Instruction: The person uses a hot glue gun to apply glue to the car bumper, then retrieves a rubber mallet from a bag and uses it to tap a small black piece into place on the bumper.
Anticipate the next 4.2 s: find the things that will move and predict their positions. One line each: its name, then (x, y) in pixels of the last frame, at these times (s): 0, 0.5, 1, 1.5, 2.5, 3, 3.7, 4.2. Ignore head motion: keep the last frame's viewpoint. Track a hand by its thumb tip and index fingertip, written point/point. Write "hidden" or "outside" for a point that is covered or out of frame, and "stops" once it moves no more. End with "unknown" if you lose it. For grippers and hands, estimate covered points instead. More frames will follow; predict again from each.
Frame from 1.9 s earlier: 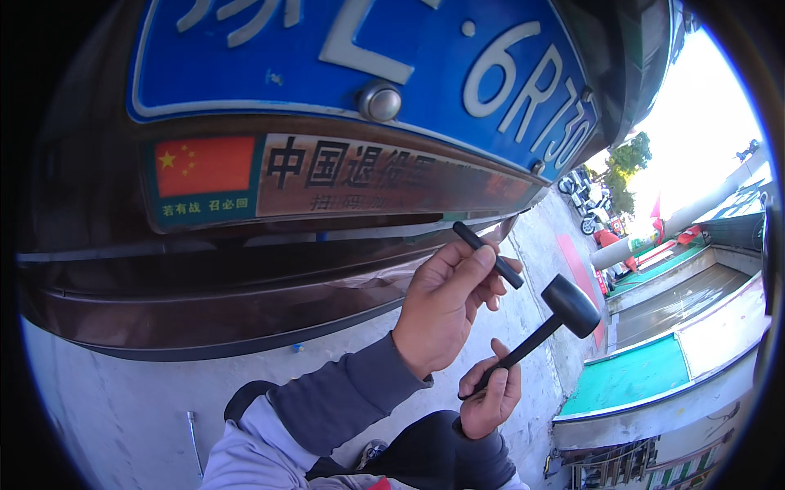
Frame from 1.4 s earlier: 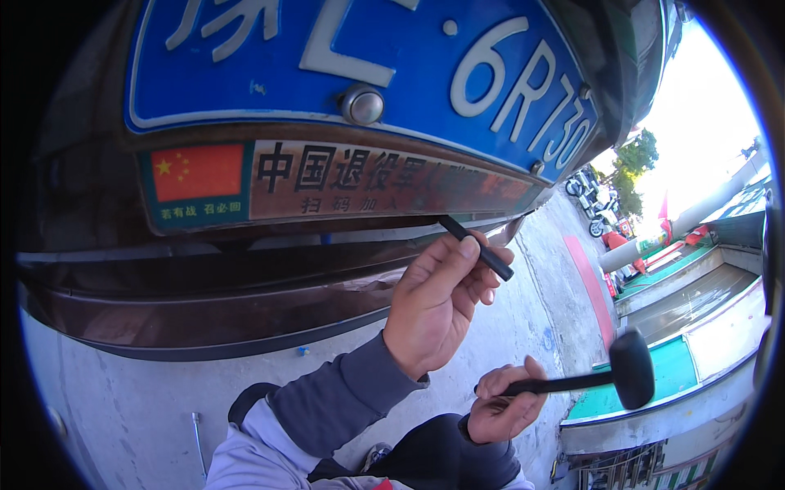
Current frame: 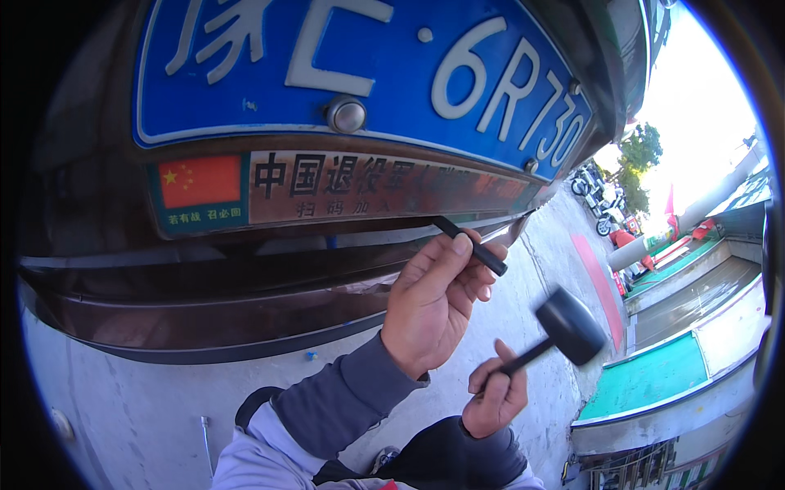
black rubber mallet: (546, 345) (571, 350) (585, 352) (579, 342) (547, 303) (589, 348) (595, 352) (578, 323)
small black tap-down punch: (470, 245) (473, 244) (474, 242) (475, 242) (479, 241) (477, 241) (478, 239) (508, 333)
left hand: (453, 241)/(476, 239) (458, 242)/(478, 239) (458, 240)/(480, 236) (456, 241)/(477, 235) (464, 238)/(485, 237) (460, 240)/(481, 236) (461, 237)/(482, 233) (508, 337)/(509, 333)
right hand: (503, 373)/(495, 343) (513, 369)/(505, 340) (522, 366)/(513, 338) (526, 367)/(517, 339) (519, 358)/(508, 333) (522, 361)/(512, 336) (520, 357)/(512, 331) (525, 367)/(517, 337)

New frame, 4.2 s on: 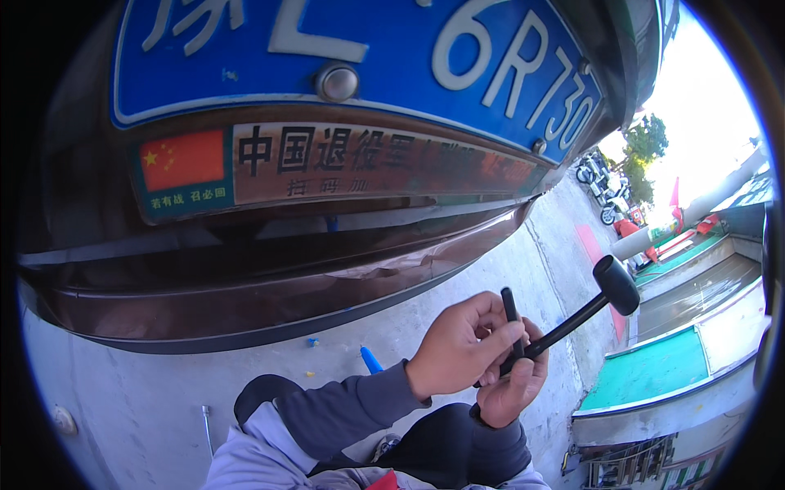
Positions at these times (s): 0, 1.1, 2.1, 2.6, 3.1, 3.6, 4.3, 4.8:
black rubber mallet: (585, 314) (578, 319) (567, 304) (580, 309) (565, 307) (620, 372) (538, 301) (540, 290)
small black tap-down punch: (513, 322) (516, 316) (481, 303) (480, 223) stops
left hand: (513, 326)/(514, 322) (403, 278)/(442, 233) (477, 305)/(494, 301) (465, 217)/(492, 216) (462, 216)/(485, 213) (461, 212)/(485, 210) (462, 215)/(490, 217) (459, 214)/(488, 216)
right hand: (530, 358)/(522, 326) (532, 332)/(524, 320) (525, 348)/(510, 330) (548, 366)/(519, 343) (533, 367)/(533, 329) (550, 379)/(553, 338) (523, 370)/(523, 329) (517, 359)/(521, 321)

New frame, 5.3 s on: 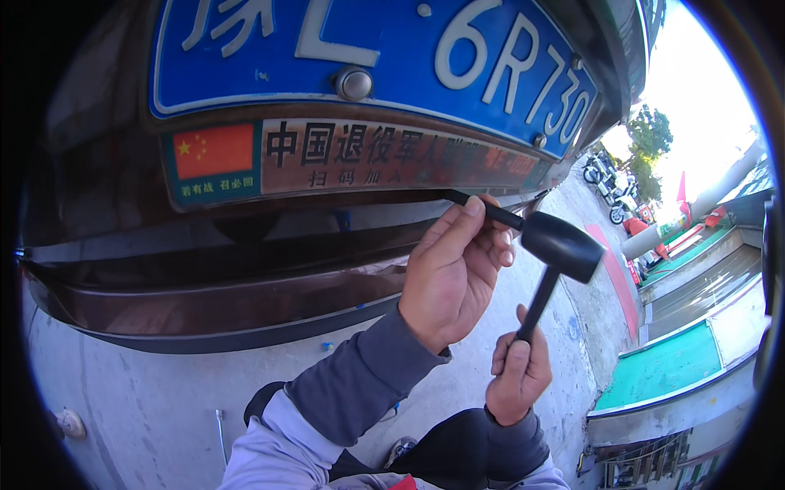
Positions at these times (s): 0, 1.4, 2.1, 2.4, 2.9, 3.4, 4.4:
black rubber mallet: (547, 283) (550, 284) (548, 284) (566, 311) (575, 318) (595, 328) (607, 344)
small black tap-down punch: (485, 208) (487, 212) (488, 214) (488, 218) (488, 217) (487, 216) (491, 225)
left hand: (465, 202)/(493, 203) (468, 204)/(495, 206) (468, 206)/(495, 209) (472, 208)/(498, 214) (472, 209)/(497, 214) (470, 210)/(497, 212) (475, 219)/(502, 220)
right hand: (535, 352)/(533, 312) (536, 350)/(529, 314) (532, 349)/(521, 315) (529, 355)/(518, 327) stops

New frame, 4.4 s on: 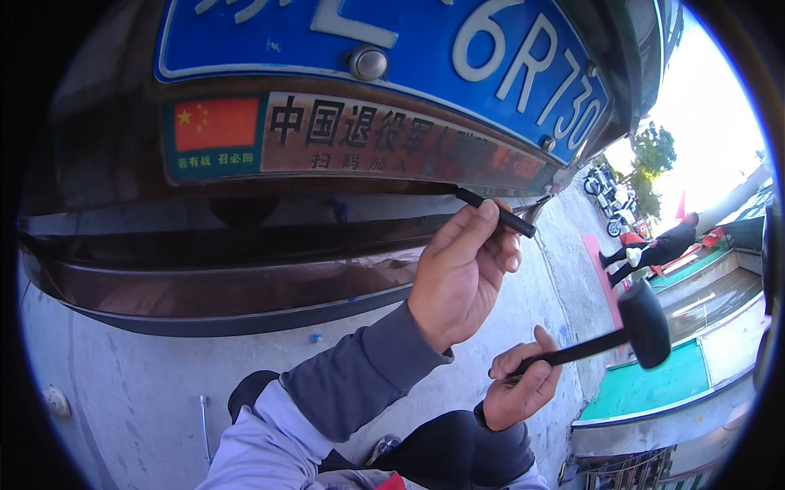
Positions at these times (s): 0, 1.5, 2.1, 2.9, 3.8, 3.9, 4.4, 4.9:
black rubber mallet: (604, 343) (592, 311) (568, 313) (592, 298) (560, 284) (575, 301) (532, 303) (539, 302)
small black tap-down punch: (495, 212) (541, 299) (503, 308) (489, 236) (489, 208) stops
left hand: (480, 204)/(507, 208) (415, 263)/(446, 218) (504, 321)/(505, 309) (479, 233)/(505, 227) (471, 201)/(497, 195) (470, 199)/(494, 193) (465, 200)/(489, 197) (466, 199)/(488, 196)
right hand: (528, 347)/(519, 320) (546, 319)/(543, 304) (514, 340)/(500, 330) (543, 353)/(541, 323) (519, 348)/(518, 321) (520, 350)/(521, 322) (495, 351)/(507, 320) (494, 351)/(508, 318)

